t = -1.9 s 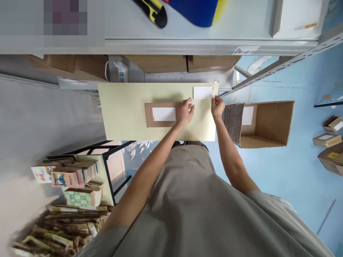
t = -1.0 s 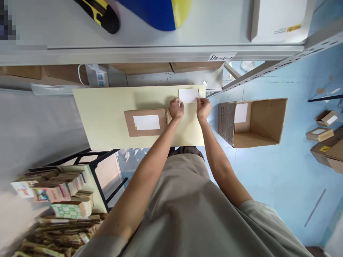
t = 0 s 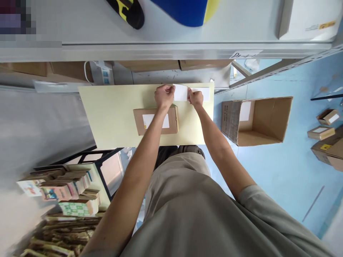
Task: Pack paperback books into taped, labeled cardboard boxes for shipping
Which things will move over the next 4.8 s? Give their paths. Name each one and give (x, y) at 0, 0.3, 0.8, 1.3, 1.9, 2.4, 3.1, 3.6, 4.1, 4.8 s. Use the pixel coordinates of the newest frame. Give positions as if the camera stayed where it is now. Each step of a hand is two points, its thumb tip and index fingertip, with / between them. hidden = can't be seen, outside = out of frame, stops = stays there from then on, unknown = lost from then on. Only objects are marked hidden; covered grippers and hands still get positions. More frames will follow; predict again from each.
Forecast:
white adhesive label: (181, 93) (180, 93) (168, 89) (152, 116) (85, 143) (45, 147) (57, 161) (56, 150) (94, 146) (131, 143)
right hand: (189, 88)/(188, 98) (188, 87)/(189, 98) (187, 86)/(188, 97) (158, 119)/(159, 129) (63, 179)/(105, 165) (21, 180)/(76, 166) (37, 171)/(57, 165) (51, 162)/(80, 159) (84, 155)/(109, 152) (123, 159)/(133, 152)

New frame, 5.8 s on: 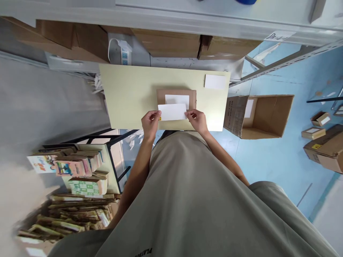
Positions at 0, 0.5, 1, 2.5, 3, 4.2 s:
white adhesive label: (172, 112) (176, 103) (177, 102) (177, 101) (177, 101) hidden
small taped cardboard box: (177, 101) (177, 101) (177, 101) (177, 101) (177, 102) (231, 129)
left hand: (162, 109)/(159, 113) (166, 99)/(165, 103) (166, 100)/(167, 102) (168, 105)/(163, 101) (168, 108)/(164, 102) (222, 132)/(215, 130)
right hand: (183, 109)/(187, 116) (188, 102)/(188, 107) (189, 102)/(189, 107) (173, 104)/(178, 106) (182, 107)/(185, 113) (248, 132)/(245, 126)

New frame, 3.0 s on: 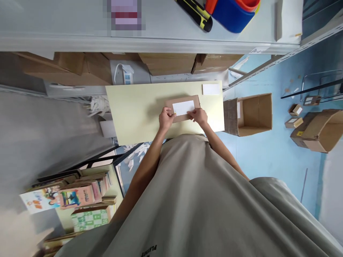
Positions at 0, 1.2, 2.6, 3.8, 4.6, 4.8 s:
small taped cardboard box: (183, 109) (235, 125) (258, 118) (225, 103) hidden hidden
large open cardboard box: (248, 115) (248, 115) (248, 115) (233, 109) (239, 114) (239, 114)
left hand: (175, 115)/(171, 110) (227, 128)/(219, 128) unknown
right hand: (188, 112)/(191, 117) (248, 125)/(243, 121) (266, 117)/(264, 117) (253, 122)/(250, 120) (232, 134)/(225, 132) (221, 134)/(214, 134)

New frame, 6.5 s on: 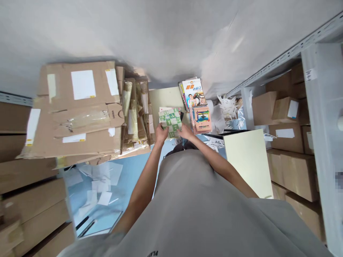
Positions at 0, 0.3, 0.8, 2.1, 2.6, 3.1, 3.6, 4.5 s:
green checkered paperback book: (170, 123) (172, 124) (244, 143) (286, 178) (278, 181) (279, 173) (277, 180) (278, 179)
right hand: (177, 129)/(179, 127) (182, 131)/(183, 126) (261, 153)/(250, 150) (295, 185)/(287, 180) (296, 194)/(283, 182) (289, 185)/(279, 176) (296, 197)/(283, 184) (296, 196)/(288, 187)

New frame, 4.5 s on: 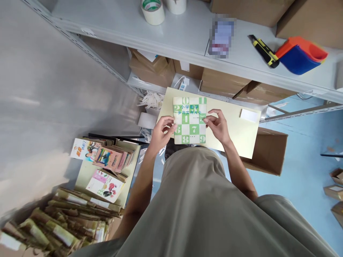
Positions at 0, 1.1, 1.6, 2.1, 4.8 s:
green checkered paperback book: (190, 121) (192, 122) (201, 114) (180, 116) (175, 105)
left hand: (178, 125)/(174, 121) (184, 122)/(183, 120) (195, 127)/(202, 124) (172, 118)/(172, 113) (119, 112)/(126, 114)
right hand: (204, 119)/(203, 114) (207, 118)/(203, 123) (193, 122)/(194, 121) unknown

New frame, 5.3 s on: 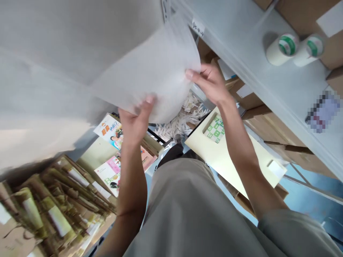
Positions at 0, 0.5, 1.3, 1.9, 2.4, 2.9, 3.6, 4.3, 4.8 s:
green checkered paperback book: (216, 129) (216, 129) (216, 129) (216, 129) (216, 129) (216, 127) (250, 153) (245, 172) (240, 161)
white foam wrapping sheet: (153, 75) (304, 157) (230, 155) (224, 152) (226, 154) (226, 154) (230, 155) (234, 155) (234, 155)
left hand: (154, 99)/(145, 88) (328, 210)/(342, 197) (240, 174)/(242, 156) (216, 156)/(215, 136) (212, 136)/(212, 133) (220, 122)/(215, 119) (254, 147)/(243, 139) (247, 165)/(238, 158) (237, 158)/(233, 152)
right hand: (183, 71)/(182, 76) outside/(318, 143) (258, 177)/(259, 174) (246, 169)/(247, 168) (213, 139)/(212, 147) (213, 140)/(212, 147) unknown

